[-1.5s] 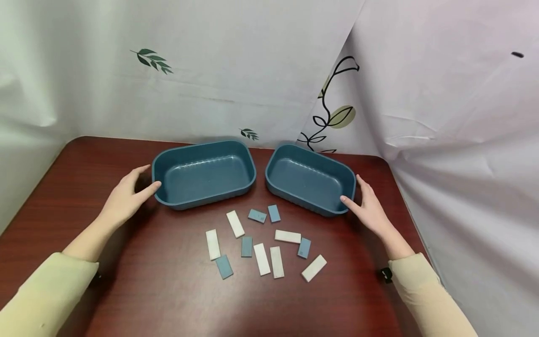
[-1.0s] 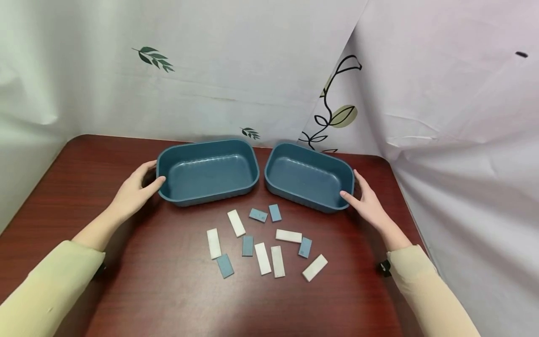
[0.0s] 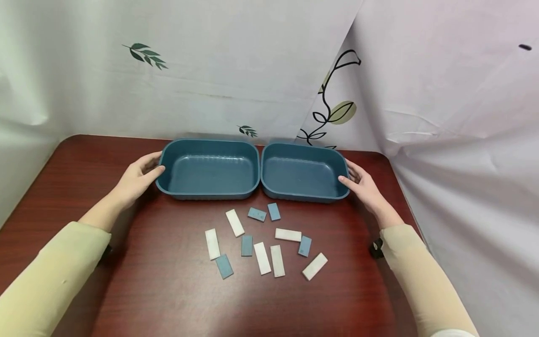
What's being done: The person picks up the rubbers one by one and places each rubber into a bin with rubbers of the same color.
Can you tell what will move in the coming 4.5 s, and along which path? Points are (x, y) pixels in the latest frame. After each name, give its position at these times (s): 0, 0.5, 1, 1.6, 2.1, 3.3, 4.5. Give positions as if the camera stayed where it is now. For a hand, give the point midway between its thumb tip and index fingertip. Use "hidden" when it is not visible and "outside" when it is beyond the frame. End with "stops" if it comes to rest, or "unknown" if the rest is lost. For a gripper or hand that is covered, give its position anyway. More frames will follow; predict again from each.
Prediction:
left hand: (156, 159) (151, 161) (148, 166) (150, 166) stops
right hand: (340, 167) (335, 166) (335, 168) (336, 169) (338, 170) (353, 198) (312, 248)

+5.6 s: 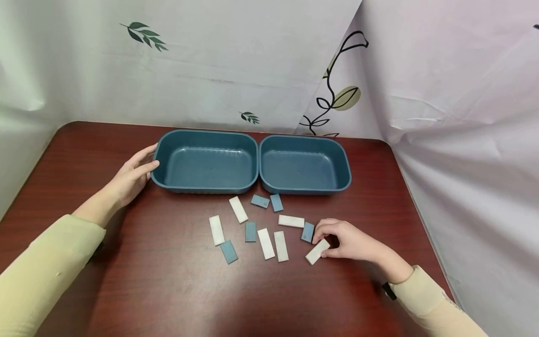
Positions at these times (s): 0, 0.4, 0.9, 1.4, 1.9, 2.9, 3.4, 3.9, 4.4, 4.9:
white rectangular eraser: (318, 252) (318, 251) (319, 251) (322, 247) (317, 232) (278, 192) (264, 174) (243, 162) (224, 159) (206, 156)
right hand: (315, 253) (315, 255) (318, 254) (321, 251) (315, 237) (275, 194) (259, 174) (237, 161) (218, 157) (199, 152)

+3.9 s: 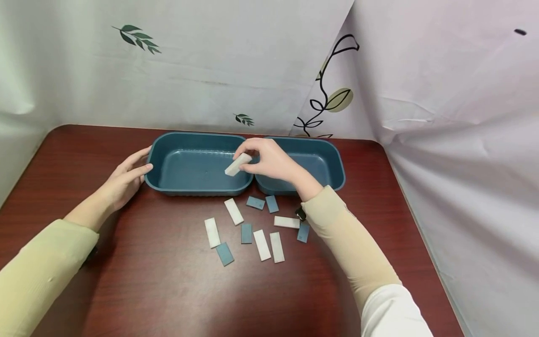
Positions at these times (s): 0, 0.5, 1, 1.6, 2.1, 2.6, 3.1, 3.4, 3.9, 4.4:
white rectangular eraser: (238, 164) (219, 161) (200, 158) (184, 160) (176, 161) (175, 166) stops
right hand: (232, 163) (213, 159) (194, 154) (178, 154) (171, 154) (170, 158) stops

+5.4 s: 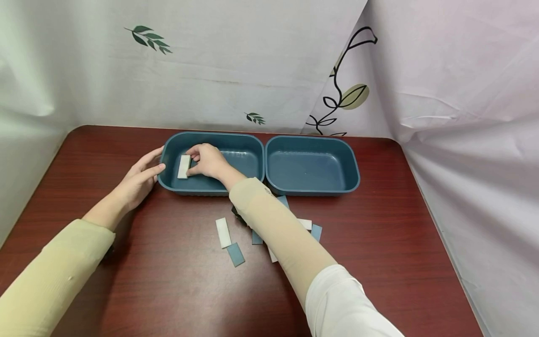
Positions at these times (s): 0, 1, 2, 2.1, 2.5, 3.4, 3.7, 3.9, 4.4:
right hand: (178, 163) (178, 157) (193, 164) (197, 166) (225, 176) (275, 192) (283, 199) (287, 206) (291, 221)

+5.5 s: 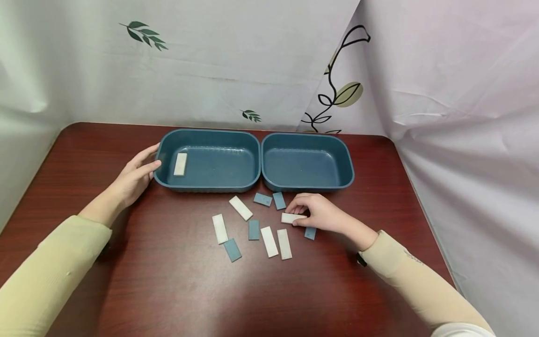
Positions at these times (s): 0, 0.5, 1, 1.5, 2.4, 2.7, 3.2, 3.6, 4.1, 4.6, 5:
white rectangular eraser: (293, 218) (293, 218) (293, 218) (293, 219) (292, 221) (290, 220) (279, 206) (267, 198) (248, 186) (232, 175) (223, 169)
right hand: (286, 221) (285, 220) (285, 220) (285, 221) (282, 222) (279, 218) (268, 203) (255, 193) (236, 181) (220, 168) (213, 161)

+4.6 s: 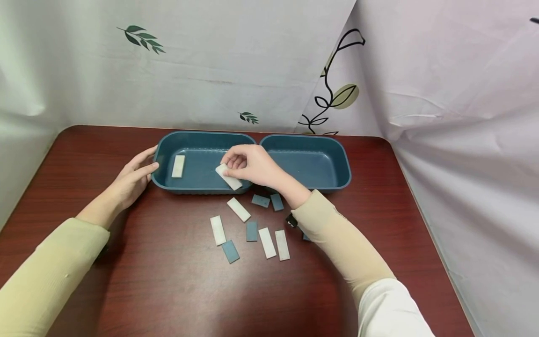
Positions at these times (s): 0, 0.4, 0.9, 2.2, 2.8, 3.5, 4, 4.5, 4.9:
white rectangular eraser: (229, 177) (221, 171) (211, 171) (192, 164) stops
right hand: (218, 170) (211, 163) (205, 161) (186, 154) (188, 156) (188, 159) (188, 162) stops

